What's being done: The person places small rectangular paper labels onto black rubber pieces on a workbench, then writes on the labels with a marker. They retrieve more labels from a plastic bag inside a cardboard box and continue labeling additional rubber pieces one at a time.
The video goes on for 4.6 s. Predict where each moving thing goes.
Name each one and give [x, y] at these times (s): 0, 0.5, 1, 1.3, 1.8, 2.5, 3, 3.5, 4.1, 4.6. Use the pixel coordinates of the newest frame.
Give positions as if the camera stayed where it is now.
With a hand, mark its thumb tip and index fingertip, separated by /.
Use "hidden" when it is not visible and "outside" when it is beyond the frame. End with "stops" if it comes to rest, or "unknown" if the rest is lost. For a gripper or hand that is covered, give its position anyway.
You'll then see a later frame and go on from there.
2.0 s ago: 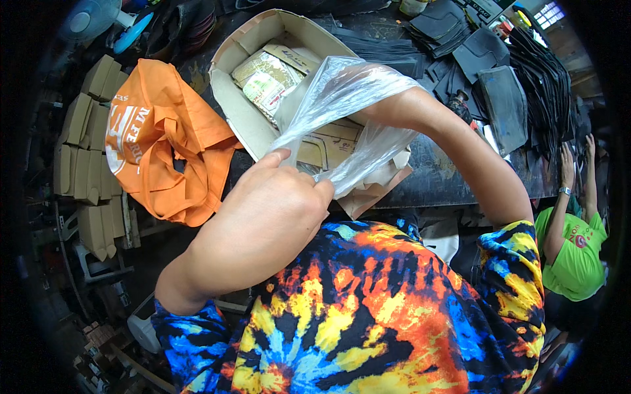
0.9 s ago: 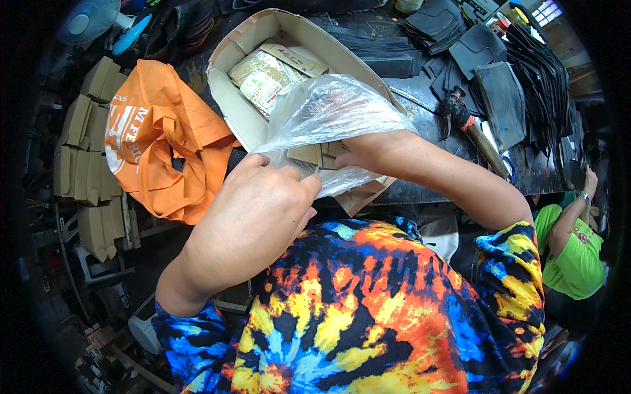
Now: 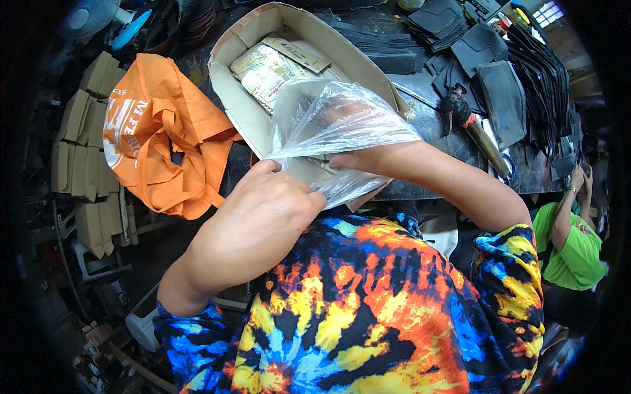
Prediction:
clear plastic bag of cardboard strips: [330, 138] [337, 126] [335, 125] [337, 125] [337, 124] [340, 118] [327, 126] [341, 112] [329, 110] [336, 103]
left hand: [300, 213]/[311, 209] [294, 203]/[303, 197] [293, 197]/[297, 196] [297, 213]/[303, 209] [296, 212]/[304, 205] [289, 208]/[309, 191] [291, 208]/[295, 202] [297, 196]/[317, 175] [280, 187]/[305, 170] [273, 180]/[301, 161]
right hand: [336, 149]/[323, 129] [343, 133]/[331, 110] [348, 136]/[334, 115] [346, 122]/[335, 112] [346, 124]/[336, 113] [347, 106]/[333, 97] [331, 131]/[322, 118] [349, 103]/[342, 97] [332, 118]/[319, 99] [351, 88]/[338, 81]

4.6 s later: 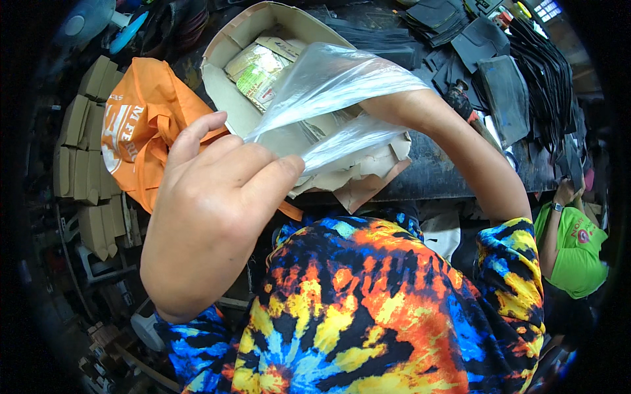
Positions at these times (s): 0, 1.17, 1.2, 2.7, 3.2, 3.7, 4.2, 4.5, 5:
clear plastic bag of cardboard strips: [330, 103] [332, 110] [332, 110] [325, 88] [318, 91] [335, 106] [337, 118] [335, 137] [346, 142]
pale cardboard strip: hidden hidden hidden hidden hidden hidden hidden [337, 89] [304, 83]
brown cardboard strips: hidden hidden hidden hidden hidden hidden hidden [355, 104] [351, 86]
left hand: [265, 187]/[291, 167] [283, 203]/[306, 179] [283, 204]/[306, 180] [257, 169]/[288, 129] [247, 161]/[289, 122] [281, 178]/[308, 148] [268, 149]/[290, 107] [292, 129]/[296, 93] [313, 110]/[308, 111]
right hand: [347, 86]/[334, 79] [362, 99]/[340, 77] [361, 99]/[341, 78] [352, 70]/[338, 50] [339, 84]/[325, 71] [320, 102]/[311, 89] [343, 131]/[311, 115] [346, 96]/[332, 76] [345, 63]/[334, 57]

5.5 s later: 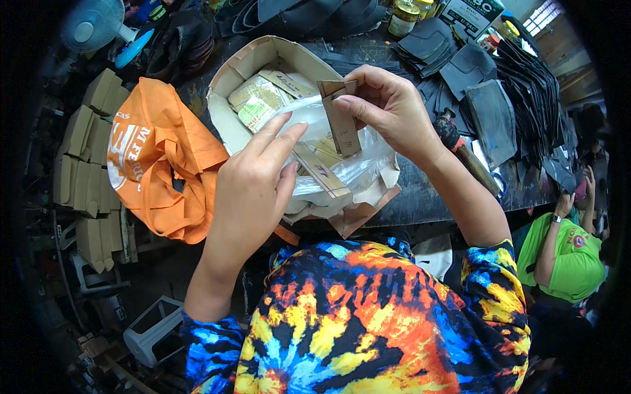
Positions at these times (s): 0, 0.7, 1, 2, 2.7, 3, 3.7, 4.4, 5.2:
clear plastic bag of cardboard strips: [335, 158] [338, 143] [319, 153] [391, 46] stops
stack of printed cardboard patterns: [258, 102] [258, 102] [258, 102] [282, 103] [274, 97] [273, 96] [269, 96] [243, 78] [282, 105]
tan cardboard label with purple writing: hidden hidden hidden hidden hidden hidden hidden [261, 109] [426, 142]
left hand: [287, 161]/[302, 124] [278, 191]/[313, 129] [297, 145]/[313, 70] [285, 127]/[266, 80] [245, 112]/[243, 73] [273, 115]/[275, 75] [274, 127]/[281, 91] [229, 106]/[243, 71] [296, 152]/[308, 97]
right hand: [337, 103]/[337, 94] [380, 140]/[377, 88] [328, 198]/[315, 118] [414, 39]/[416, 6] [325, 120]/[318, 114] [318, 125]/[313, 123] [309, 126]/[299, 122] [300, 142]/[284, 128] [446, 184]/[443, 171]

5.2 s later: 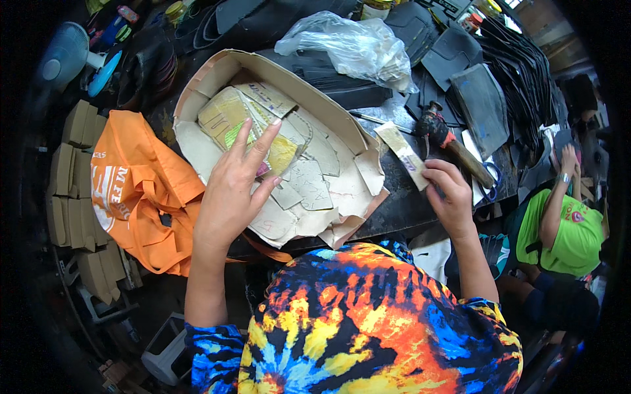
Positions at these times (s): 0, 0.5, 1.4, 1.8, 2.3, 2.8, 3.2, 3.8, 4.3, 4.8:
clear plastic bag of cardboard strips: [357, 49] [337, 45] [208, 74] [248, 179] [266, 133] [246, 130] [247, 126] [236, 124] [225, 133] [233, 124]
worn cardboard box: [281, 150] [281, 150] [275, 154] [271, 145] [270, 148] [270, 152] [266, 145] [247, 144] [239, 146] [247, 139]
stack of printed cardboard patterns: [246, 136] [246, 149] [246, 149] [246, 149] hidden hidden hidden hidden hidden hidden
tan cardboard label with purple writing: [402, 156] [389, 153] stops
left hand: [271, 178]/[273, 122] [225, 211]/[211, 184] [245, 216]/[243, 198] [249, 211]/[219, 192] [243, 130]/[229, 106] [208, 189]/[182, 164] [249, 224]/[219, 200] [234, 216]/[238, 192] [262, 210]/[239, 190] [277, 205]/[237, 187]
right hand: [431, 183]/[427, 172] [354, 66]/[371, 25] [242, 91]/[238, 71] [321, 118]/[327, 95] [331, 142]/[335, 137] [355, 187]/[361, 178] [341, 172]/[358, 141] [309, 180]/[308, 126] [301, 162]/[289, 128] [302, 154]/[292, 115]

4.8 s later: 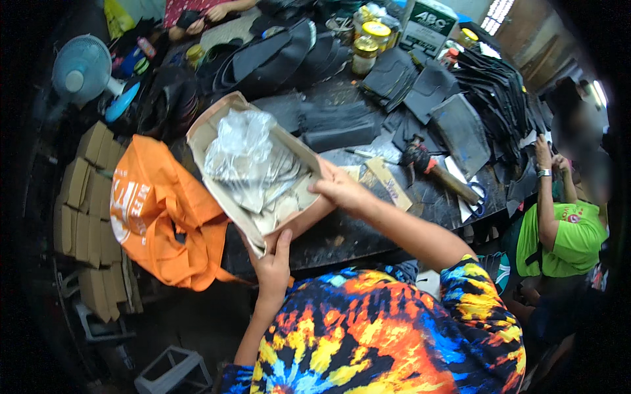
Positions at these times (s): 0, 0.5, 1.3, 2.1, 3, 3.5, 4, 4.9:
clear plastic bag of cardboard strips: [248, 160] [324, 67] hidden hidden hidden hidden hidden hidden
worn cardboard box: [260, 175] [324, 99] hidden hidden [445, 9] [445, 9] hidden hidden
long cardboard label with dark writing: hidden hidden [301, 155] [291, 171] [278, 166] [276, 158] [280, 163] [270, 164]
yellowish cardboard label: [345, 173] [345, 173] [345, 173] [345, 173] [359, 74] outside hidden hidden
thin silver marker pen: [370, 155] [370, 155] [370, 155] [359, 154] [369, 159] [369, 159] [369, 159] [381, 162]
left hand: [286, 235]/[249, 218] [338, 197]/[278, 146] [362, 31]/[344, 1] [279, 190]/[277, 167] [256, 194]/[255, 185] [255, 195]/[254, 187] [250, 188]/[255, 179] [250, 214]/[244, 196]
right hand: [310, 188]/[301, 154] [387, 140]/[384, 112] [475, 1]/[460, 3] [375, 156]/[372, 148] [399, 81]/[403, 71] outside [430, 0]/outside [373, 176]/[371, 154]

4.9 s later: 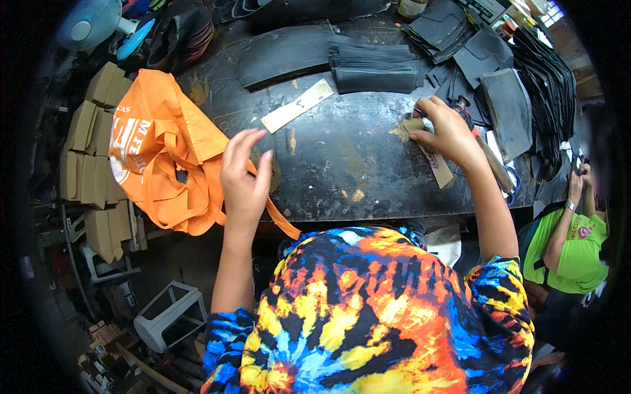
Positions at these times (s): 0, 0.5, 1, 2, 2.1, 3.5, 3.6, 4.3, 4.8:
tan cardboard label with purple writing: [430, 155] [385, 126] [387, 128] [392, 113] [393, 110] [400, 129] [400, 129] [359, 152] [357, 154]
thin silver marker pen: [426, 121] [422, 130] hidden [463, 129] [464, 129] [451, 131] [453, 132] [412, 138] [411, 143]
black rubber strip: [377, 82] [377, 82] [376, 80] [344, 163] [345, 162] [348, 162] [349, 162] [347, 165] [348, 167]
left hand: [266, 156]/[262, 135] [289, 108]/[291, 85] [341, 88]/[345, 75] [296, 170]/[295, 150] [299, 172]/[299, 155] [315, 179]/[318, 150] [320, 176]/[322, 150] [319, 160]/[312, 147] [321, 163]/[311, 147]
right hand: [414, 135]/[415, 110] [412, 133]/[412, 119] [421, 150]/[426, 132] [426, 132]/[425, 123] [429, 128]/[426, 119] [434, 136]/[433, 129] [435, 136]/[434, 129] [396, 146]/[399, 140] [395, 150]/[399, 142]

